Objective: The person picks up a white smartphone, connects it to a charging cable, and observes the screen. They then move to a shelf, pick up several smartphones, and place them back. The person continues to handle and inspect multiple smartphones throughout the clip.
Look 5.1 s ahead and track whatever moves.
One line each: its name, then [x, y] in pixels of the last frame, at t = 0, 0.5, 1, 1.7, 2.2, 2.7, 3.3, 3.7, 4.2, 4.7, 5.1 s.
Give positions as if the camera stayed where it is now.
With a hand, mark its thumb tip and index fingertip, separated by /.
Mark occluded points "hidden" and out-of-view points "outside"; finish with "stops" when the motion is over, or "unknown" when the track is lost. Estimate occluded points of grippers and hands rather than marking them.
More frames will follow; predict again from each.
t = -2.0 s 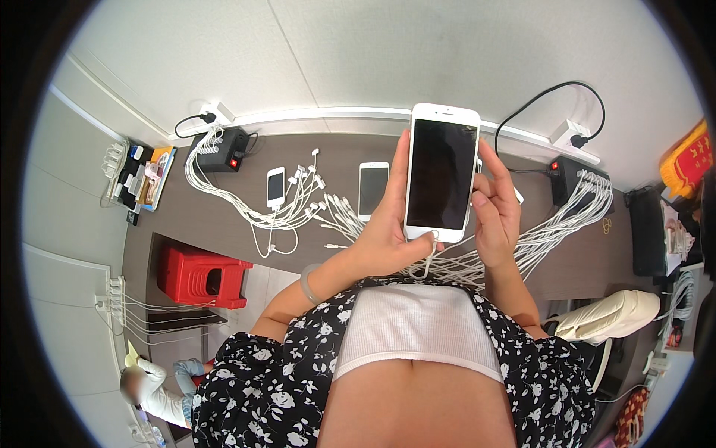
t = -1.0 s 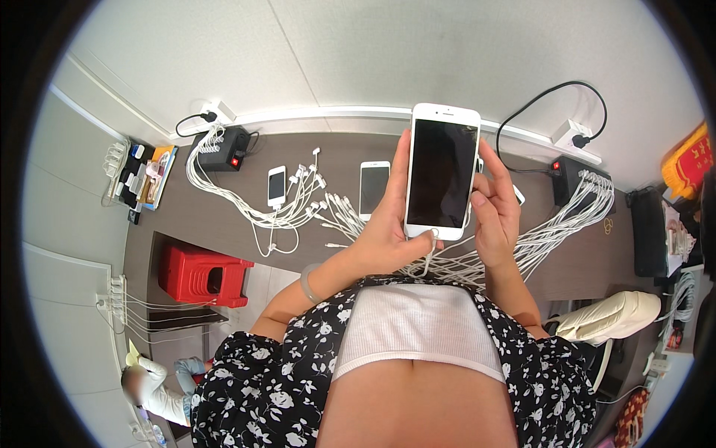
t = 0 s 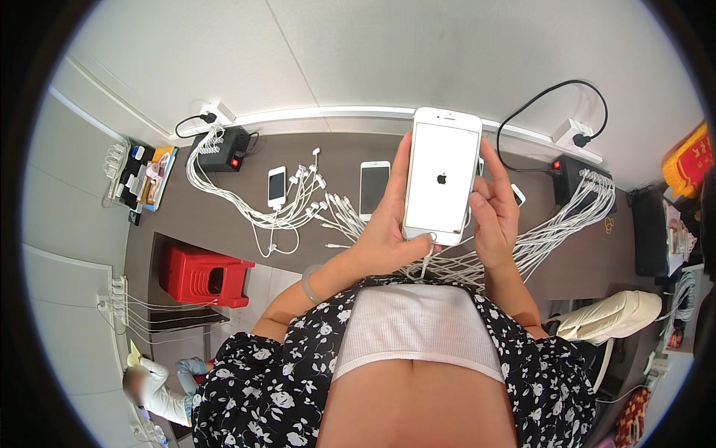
large white smartphone: [442, 177] [442, 178] [441, 178] [439, 179] [437, 178] [395, 208] [365, 190] [364, 165] [360, 160] [366, 162] [369, 162]
white charging cable: [428, 260] [428, 261] [428, 260] [426, 262] [426, 260] [404, 267] [350, 228] [351, 204] [352, 200] stops
left hand: [428, 233]/[405, 135] [428, 235]/[405, 137] [430, 235]/[405, 137] [425, 238]/[402, 138] [425, 237]/[399, 138] [399, 248]/[365, 186] [351, 210]/[355, 172] [349, 172]/[359, 147] [340, 164]/[358, 148] [351, 177]/[366, 147] [351, 162]/[372, 157]
right hand: [473, 192]/[482, 140] [472, 193]/[482, 142] [472, 194]/[482, 143] [470, 194]/[481, 143] [466, 192]/[475, 141] [413, 207]/[414, 175] [363, 201]/[388, 183] [364, 179]/[387, 157] [353, 177]/[381, 148] [377, 171]/[392, 150] [376, 169]/[390, 148]

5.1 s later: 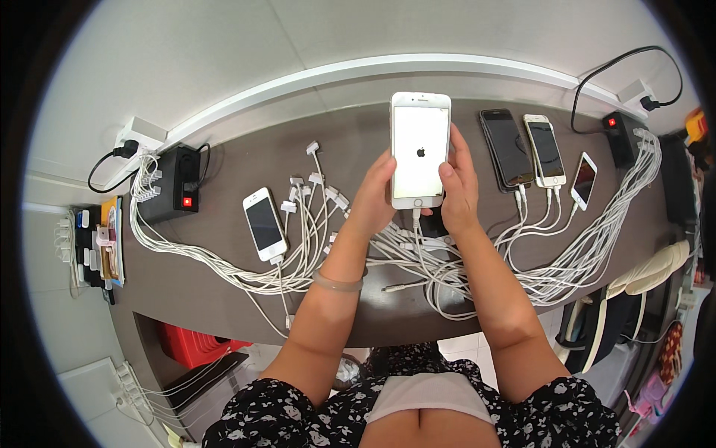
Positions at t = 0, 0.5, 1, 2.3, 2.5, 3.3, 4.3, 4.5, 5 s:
large white smartphone: [421, 151] [421, 151] [422, 151] [409, 143] stops
left hand: [389, 157]/[417, 141] [382, 150]/[419, 146] [383, 149]/[420, 146] [374, 142]/[411, 132] [374, 143]/[411, 133] [376, 142]/[414, 134] [380, 143]/[418, 137] [377, 144]/[415, 136] [382, 140]/[419, 139]
right hand: [443, 164]/[449, 123] [443, 161]/[445, 124] [444, 161]/[447, 121] [416, 193]/[445, 116] [416, 192]/[445, 116] [418, 192]/[445, 117] [417, 190]/[448, 120] [416, 189]/[448, 118] [467, 144]/[488, 115]

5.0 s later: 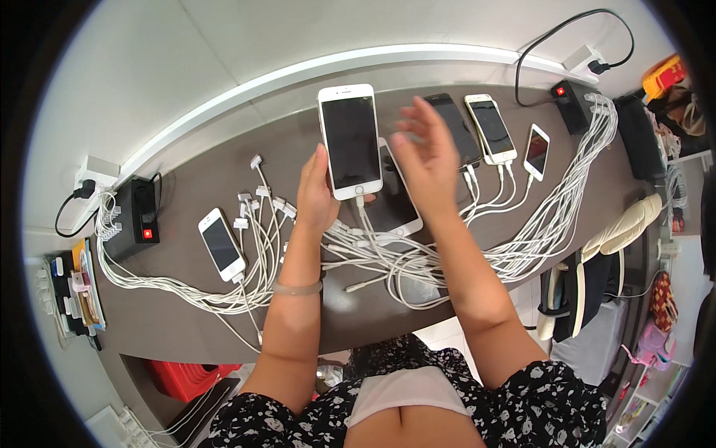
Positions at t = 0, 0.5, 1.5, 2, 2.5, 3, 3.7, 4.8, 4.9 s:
white smartphone with red numbers: [490, 128] [488, 122] [520, 141] [545, 133] [492, 124] [503, 119] hidden hidden hidden
gold smartphone with white front: hidden hidden [490, 129] [490, 129] [490, 129] [514, 120] [518, 118] hidden hidden
black smartphone with labeled silver back: [454, 123] [454, 123] [454, 123] [454, 123] [454, 123] [454, 123] [454, 123] [484, 112] [495, 114]
right hand: [404, 133]/[424, 101] [480, 132]/[507, 114] [554, 164]/[489, 104] [546, 130]/[539, 118] [481, 129]/[510, 116] [511, 120]/[507, 107] [534, 129]/[510, 95] [494, 113]/[478, 99] [524, 114]/[479, 91]

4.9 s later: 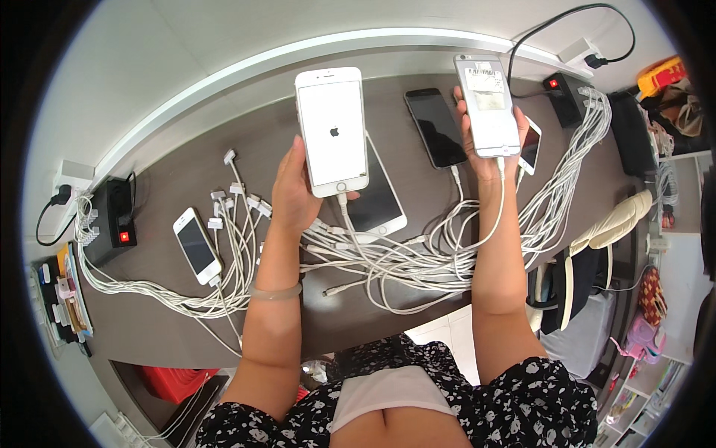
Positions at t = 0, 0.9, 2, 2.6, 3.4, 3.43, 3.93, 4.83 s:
large white smartphone: [333, 132] [327, 130] [317, 126] [318, 129] [566, 274] [577, 285] [620, 379] [554, 442]
black smartphone with labeled silver back: [488, 105] [432, 117] [515, 92] [423, 117] [462, 143] stops
black smartphone with gray back: [435, 128] hidden [483, 120] hidden hidden hidden hidden hidden
white charging cable: [343, 208] [342, 206] [338, 202] [338, 204] [503, 360] [510, 366] [519, 402] [527, 402]
left hand: [292, 138]/[337, 128] [287, 137]/[331, 126] [278, 136]/[322, 120] [281, 138]/[324, 124] [534, 254]/[583, 271] [549, 268]/[591, 282] [607, 400]/[619, 369] outside/[606, 379]
right hand: [518, 106]/[470, 80] [426, 133]/[446, 99] [526, 130]/[462, 92] [416, 138]/[436, 110] [496, 368]/[493, 349] [500, 373]/[496, 356] [514, 412]/[508, 405] [520, 407]/[525, 393]

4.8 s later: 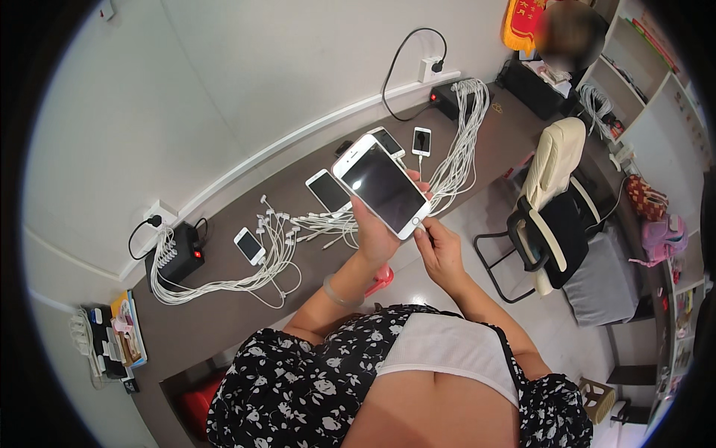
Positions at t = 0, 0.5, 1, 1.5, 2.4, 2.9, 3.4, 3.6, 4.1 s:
large white smartphone: [381, 187] [381, 185] [362, 181] [411, 193] [644, 324] [653, 339] [657, 353] [658, 355] [656, 367]
left hand: [342, 195]/[404, 166] [338, 189]/[402, 166] [317, 185]/[383, 160] [361, 178]/[444, 182] [648, 299]/[649, 330] [657, 326]/[655, 345] [661, 343]/[658, 358] [661, 343]/[659, 357] [658, 360]/[656, 370]
right hand: [417, 230]/[416, 222] [414, 231]/[415, 223] [410, 230]/[412, 222] [405, 267]/[407, 256] [614, 345]/[615, 340] [641, 356]/[642, 354] [651, 369]/[652, 368] [656, 365]/[659, 361] [652, 374]/[658, 370]

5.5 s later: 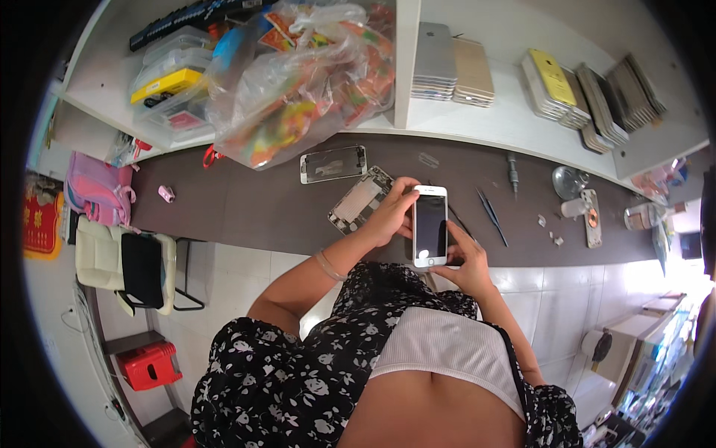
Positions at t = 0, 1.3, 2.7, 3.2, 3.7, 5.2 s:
large white smartphone: [430, 226] [428, 233] [438, 233] stops
left hand: [415, 193]/[418, 189] [428, 226]/[421, 187] [417, 257]/[435, 197] [480, 223]/[486, 185] [465, 199]/[460, 198] [466, 207]/[477, 177]
right hand: [433, 272]/[448, 223] [438, 270]/[446, 228] [441, 269]/[447, 242] [468, 259]/[475, 249] [524, 220]/[526, 203] [489, 97]/[489, 85]

